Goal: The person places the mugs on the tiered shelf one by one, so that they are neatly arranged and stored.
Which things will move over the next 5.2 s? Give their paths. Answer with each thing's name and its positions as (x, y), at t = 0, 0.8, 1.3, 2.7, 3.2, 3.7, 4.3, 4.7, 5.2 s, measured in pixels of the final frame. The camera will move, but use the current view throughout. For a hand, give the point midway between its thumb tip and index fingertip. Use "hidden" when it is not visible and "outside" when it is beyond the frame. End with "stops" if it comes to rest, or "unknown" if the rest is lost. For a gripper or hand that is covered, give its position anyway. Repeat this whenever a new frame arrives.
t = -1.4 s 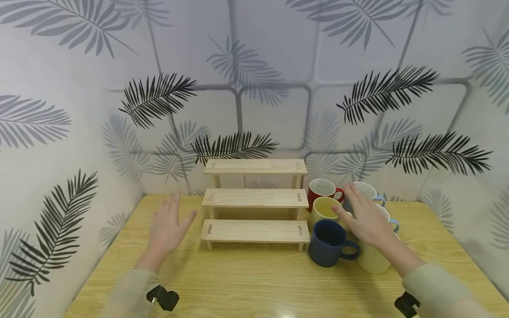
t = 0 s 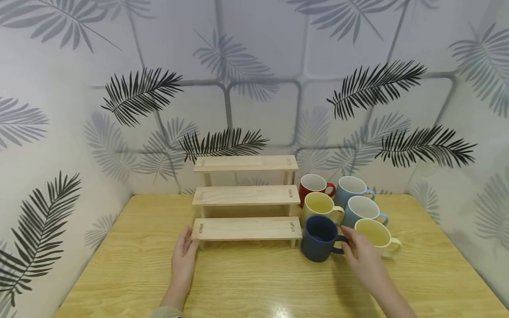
dark blue mug: (319, 238) (320, 239) (321, 239) (320, 242) (316, 238) (288, 206) (247, 171) (228, 156) (213, 148)
right hand: (336, 229) (331, 236) (331, 239) (331, 237) (330, 229) (304, 197) (262, 161) (242, 147) (226, 139)

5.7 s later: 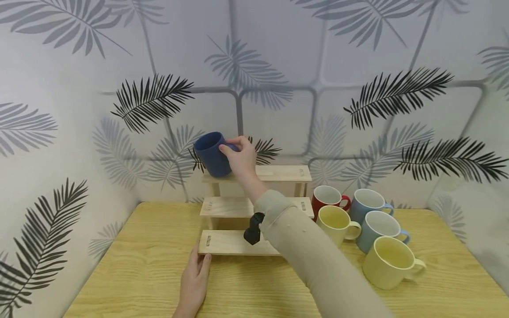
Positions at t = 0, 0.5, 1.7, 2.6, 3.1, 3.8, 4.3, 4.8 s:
right hand: (226, 145) (231, 147) (254, 161) (281, 196) (302, 216) (338, 235) (375, 240) (399, 240)

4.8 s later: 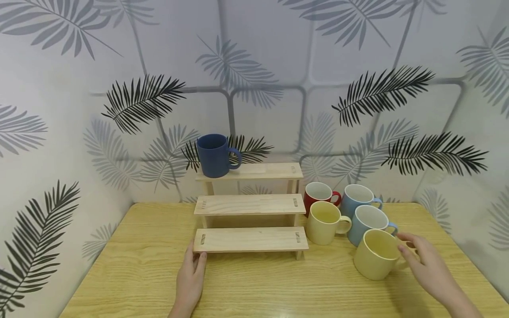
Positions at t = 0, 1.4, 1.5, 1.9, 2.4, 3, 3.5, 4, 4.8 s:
pale yellow mug: (376, 254) (377, 255) (377, 255) (376, 256) (371, 257) (360, 256) (341, 232) (305, 186) (284, 154)
right hand: (386, 233) (388, 243) (388, 243) (387, 249) (382, 251) (369, 242) (351, 217) (319, 173) (295, 143)

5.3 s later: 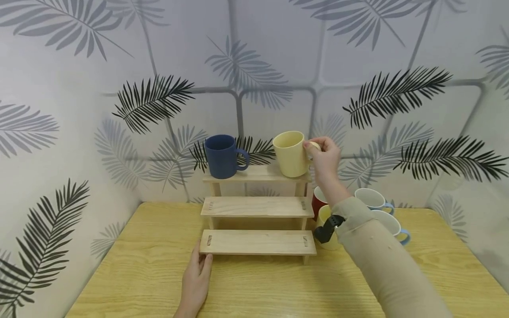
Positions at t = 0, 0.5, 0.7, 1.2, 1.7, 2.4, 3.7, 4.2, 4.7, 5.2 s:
light blue mug with white interior: (386, 226) (386, 226) (386, 226) (386, 226) (386, 226) (386, 226) (386, 226) (382, 233) (385, 236) (387, 239)
right hand: (304, 144) (310, 145) (311, 147) (311, 150) (324, 166) (333, 205) (390, 219) (390, 223) (389, 232) (391, 233)

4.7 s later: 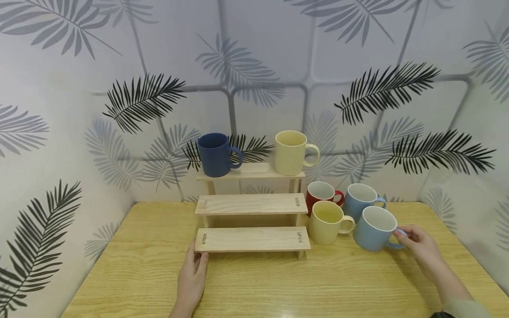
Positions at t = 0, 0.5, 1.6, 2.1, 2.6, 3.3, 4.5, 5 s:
light blue mug with white interior: (375, 229) (375, 231) (374, 225) (349, 215) (295, 202) (234, 191) (215, 190) (217, 191)
right hand: (382, 226) (383, 228) (385, 215) (364, 206) (313, 194) (251, 181) (233, 179) (236, 183)

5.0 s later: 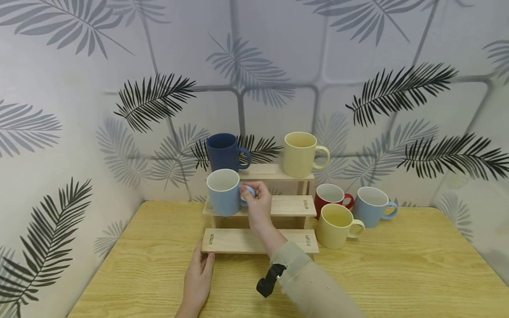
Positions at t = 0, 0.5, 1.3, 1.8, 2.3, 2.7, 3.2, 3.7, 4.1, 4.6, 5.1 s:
pale yellow mug: (334, 226) (334, 226) (334, 226) (334, 226) (334, 226) (338, 228) (338, 229) (339, 231) (346, 232) (345, 213) (336, 200)
right hand: (244, 183) (246, 186) (300, 209) (337, 210) (345, 218) (346, 220) (347, 222) (347, 222) (355, 218) (356, 201) (347, 188)

